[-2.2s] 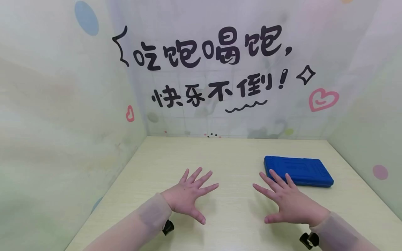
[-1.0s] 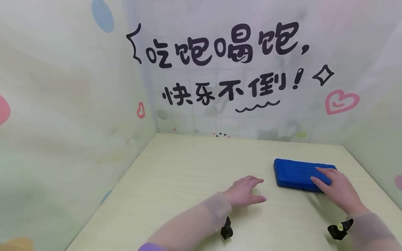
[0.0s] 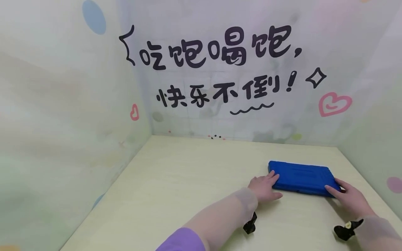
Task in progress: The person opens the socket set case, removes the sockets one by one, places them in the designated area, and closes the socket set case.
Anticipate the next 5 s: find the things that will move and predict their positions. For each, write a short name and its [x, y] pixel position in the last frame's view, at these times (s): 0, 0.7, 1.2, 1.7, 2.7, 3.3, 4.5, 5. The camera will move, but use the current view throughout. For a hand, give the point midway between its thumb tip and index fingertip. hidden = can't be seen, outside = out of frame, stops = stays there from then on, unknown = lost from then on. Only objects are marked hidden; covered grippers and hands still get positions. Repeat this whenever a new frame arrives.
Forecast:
blue plastic socket set case: [303, 178] [289, 177] [267, 176] [249, 176] [236, 177] stops
left hand: [276, 185] [260, 184] [239, 180] [220, 179] [208, 183] [215, 185] [214, 183] [212, 182]
right hand: [326, 180] [307, 182] [284, 182] [265, 181] [253, 182] [253, 182] [232, 187] [229, 187]

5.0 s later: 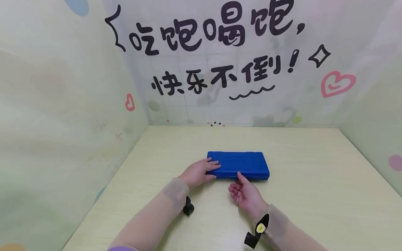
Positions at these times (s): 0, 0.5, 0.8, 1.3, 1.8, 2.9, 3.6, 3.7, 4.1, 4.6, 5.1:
right hand: [230, 176] [229, 177] [230, 178] [230, 182] [230, 182] [231, 179] [240, 184] [241, 183] [232, 181] stops

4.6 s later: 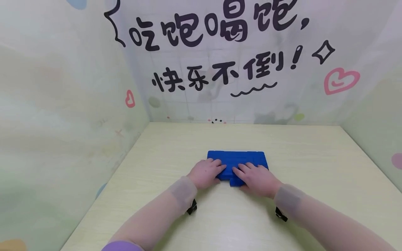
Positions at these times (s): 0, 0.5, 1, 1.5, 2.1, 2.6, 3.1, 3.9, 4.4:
left hand: [218, 174] [217, 174] [217, 174] [217, 174] [216, 174] [216, 173] [215, 171] [214, 164] [218, 179]
right hand: [230, 179] [230, 179] [230, 179] [229, 180] [232, 181] [232, 181] [233, 182] [232, 172] [231, 168]

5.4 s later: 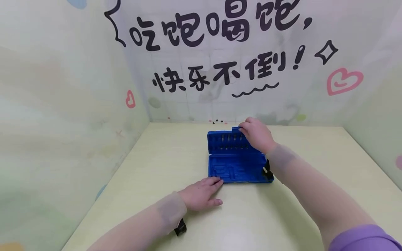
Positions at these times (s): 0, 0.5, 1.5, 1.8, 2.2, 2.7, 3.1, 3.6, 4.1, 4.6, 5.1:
blue plastic socket set case: [239, 157] [241, 160] [242, 166] [243, 167] [243, 166] [243, 165] [243, 165] [243, 166] [243, 165] [244, 168] hidden
left hand: [217, 190] [216, 197] [219, 203] unknown
right hand: [233, 130] [234, 125] [235, 138] [235, 138] [237, 138] [247, 155] [256, 176] [256, 179] unknown

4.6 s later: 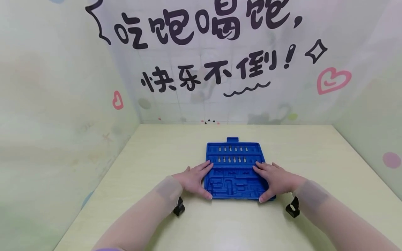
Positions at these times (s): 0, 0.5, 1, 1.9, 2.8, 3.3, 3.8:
small metal socket: [246, 149] [246, 149] [246, 149] [246, 151] [265, 146] [268, 156] [267, 156]
right hand: [249, 183] [246, 167] [244, 147] [242, 148] [259, 147] [265, 156] [264, 152]

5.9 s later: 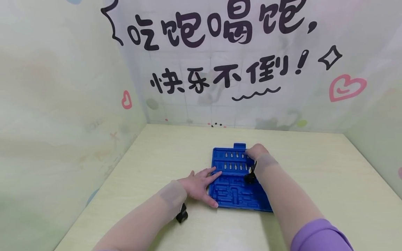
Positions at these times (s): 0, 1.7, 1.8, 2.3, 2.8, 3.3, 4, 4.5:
small metal socket: [247, 155] hidden [281, 161] [278, 163] stops

